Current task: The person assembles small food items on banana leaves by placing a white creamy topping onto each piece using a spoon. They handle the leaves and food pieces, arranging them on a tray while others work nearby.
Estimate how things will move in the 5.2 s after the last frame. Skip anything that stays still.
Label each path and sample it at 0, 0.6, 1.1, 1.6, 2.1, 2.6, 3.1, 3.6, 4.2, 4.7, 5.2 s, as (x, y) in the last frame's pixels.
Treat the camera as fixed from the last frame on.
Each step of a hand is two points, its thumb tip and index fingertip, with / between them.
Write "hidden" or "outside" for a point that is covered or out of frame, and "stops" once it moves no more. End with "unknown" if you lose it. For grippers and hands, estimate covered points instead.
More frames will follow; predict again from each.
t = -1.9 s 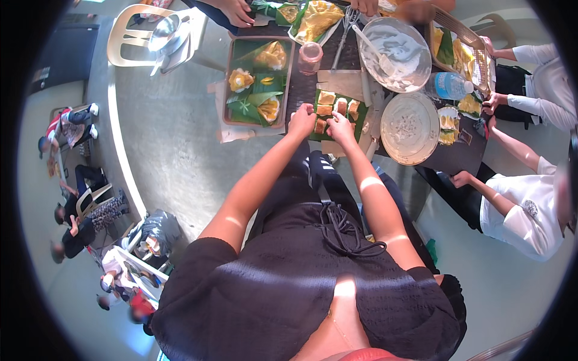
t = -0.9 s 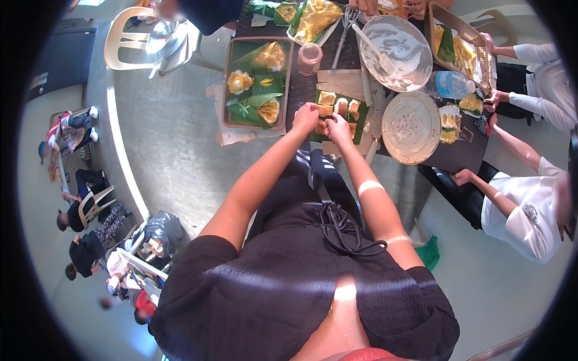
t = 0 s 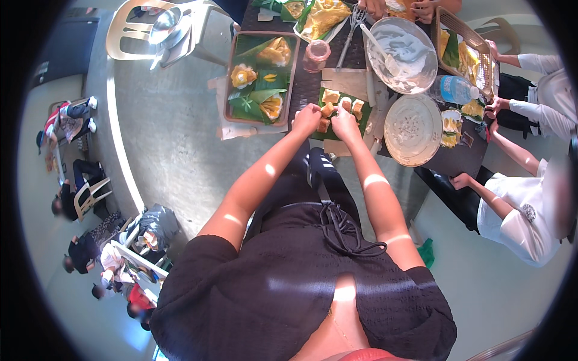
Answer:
left hand: (318, 113)/(318, 110) (316, 116)/(320, 115) (316, 117)/(319, 115) (315, 112)/(313, 106) (322, 96)/(319, 92) (323, 94)/(321, 89) (323, 92)/(322, 87) (323, 92)/(324, 85) (327, 90)/(328, 86) stops
right hand: (338, 118)/(336, 108) (340, 113)/(335, 105) (339, 118)/(337, 107) (343, 106)/(342, 97) (346, 97)/(346, 96) (343, 99)/(342, 99) (343, 109)/(342, 104) (331, 109)/(332, 104) (330, 111)/(327, 103) (335, 113)/(333, 107) (333, 112)/(332, 108)

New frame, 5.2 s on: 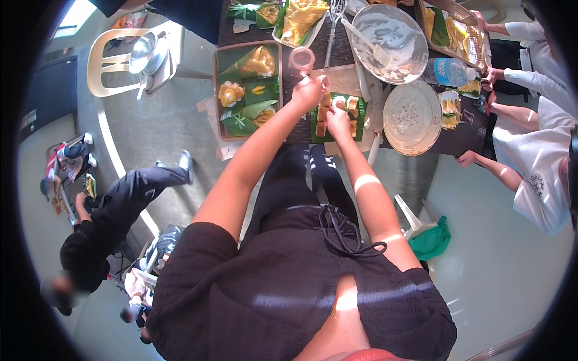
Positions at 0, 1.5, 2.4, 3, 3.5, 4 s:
left hand: (323, 91)/(323, 85) (314, 129)/(318, 121) (315, 129)/(319, 123) (315, 129)/(320, 122) (316, 117)/(323, 104) (317, 119)/(324, 105)
right hand: (329, 112)/(327, 108) (324, 143)/(322, 138) (321, 133)/(321, 136) (323, 143)/(324, 144) (320, 126)/(321, 121) (321, 122)/(320, 122)

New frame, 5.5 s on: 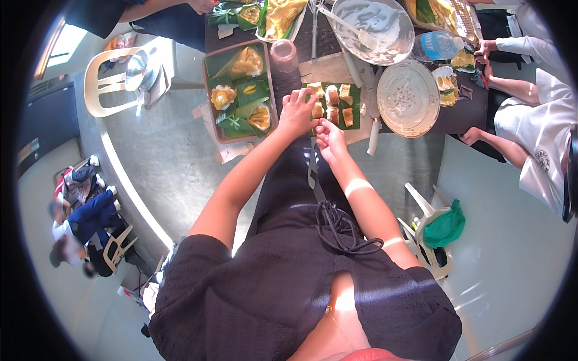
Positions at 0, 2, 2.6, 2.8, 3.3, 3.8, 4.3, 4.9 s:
left hand: (317, 118)/(316, 99) (314, 86)/(312, 82) (314, 87)/(312, 83) (313, 89)/(311, 84) (312, 87)/(312, 83) (363, 119)/(382, 117) (428, 151)/(452, 162) (455, 229)/(464, 171)
right hand: (324, 122)/(320, 118) (322, 100)/(320, 101) (322, 109)/(320, 107) (328, 116)/(323, 109) (359, 128)/(353, 117) (379, 159)/(376, 127) (410, 217)/(411, 188) (419, 217)/(425, 192)

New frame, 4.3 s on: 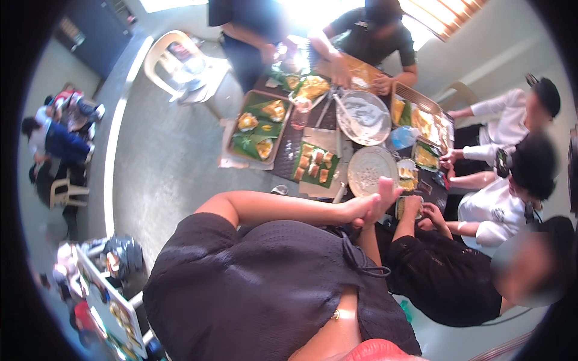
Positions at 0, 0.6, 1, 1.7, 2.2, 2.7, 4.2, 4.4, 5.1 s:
left hand: (377, 192)/(395, 201) (391, 216)/(398, 184) (361, 186)/(358, 187) (281, 158)/(282, 146) (281, 160)/(284, 145) (283, 155)/(286, 141) (281, 147)/(283, 134) (277, 153)/(280, 141) (274, 159)/(277, 148)
right hand: (355, 204)/(357, 180) (362, 215)/(368, 192) (359, 201)/(366, 181) (338, 199)/(344, 188) (317, 206)/(325, 197) (313, 199)/(322, 192) (330, 209)/(335, 203) (335, 210)/(340, 205) (347, 203)/(351, 196)

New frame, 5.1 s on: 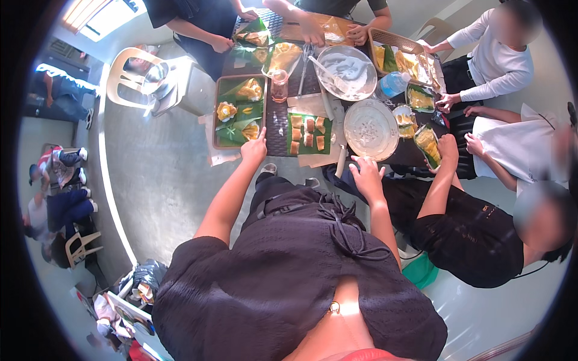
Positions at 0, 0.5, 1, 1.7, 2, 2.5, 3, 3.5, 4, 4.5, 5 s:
cream patterned bowl: (370, 130) (370, 130) (370, 130) (370, 130) (370, 130) (370, 129) (367, 129) (369, 132) (417, 132) (343, 113) (288, 98)
left hand: (265, 140)/(265, 128) (266, 133)/(267, 121) (264, 145)/(267, 134) (265, 132)/(266, 121) (295, 144)/(297, 135) (281, 135)/(282, 130) (273, 144)/(273, 139) (280, 142)/(280, 138) (293, 136)/(297, 132) (282, 106)/(307, 112) (238, 100)/(263, 101)
right hand: (352, 167)/(355, 158) (346, 169)/(349, 161) (330, 166)/(334, 159) (330, 170)/(335, 164) (375, 172)/(370, 174) (388, 153)/(382, 151) (379, 150)/(375, 149) (376, 158)/(375, 158) (414, 173)/(416, 167) (368, 167)/(368, 152) (323, 144)/(329, 127)

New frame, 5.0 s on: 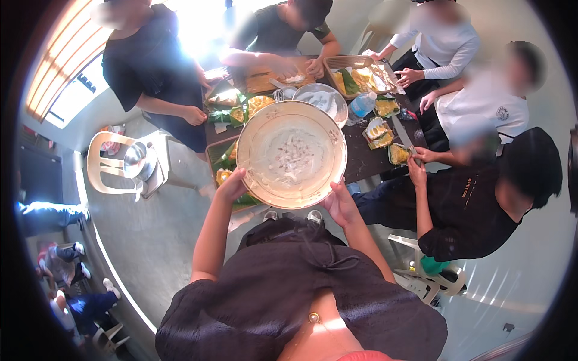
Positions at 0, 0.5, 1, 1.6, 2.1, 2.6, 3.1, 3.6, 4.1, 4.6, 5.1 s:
cream patterned bowl: (291, 154) (304, 158) (375, 134) (419, 85) (412, 93) (418, 96) (416, 105) (407, 132) (366, 172) (353, 167) (345, 159)
left hand: (243, 168)/(261, 161) (248, 163)/(269, 159) (291, 160)/(308, 164) (298, 174)/(299, 169) (321, 172)/(325, 170) (328, 153)/(333, 153) (317, 158)/(323, 157) (300, 151)/(307, 151) (254, 167)/(260, 164) (251, 184)/(257, 183) (292, 171)/(295, 170)
right hand: (334, 184)/(329, 166) (342, 190)/(326, 177) (404, 173)/(395, 159) (441, 117)/(421, 104) (430, 110)/(414, 109) (437, 116)/(419, 115) (436, 130)/(417, 125) (425, 165)/(413, 154) (384, 193)/(370, 189) (363, 184)/(359, 182) (353, 183)/(346, 186)

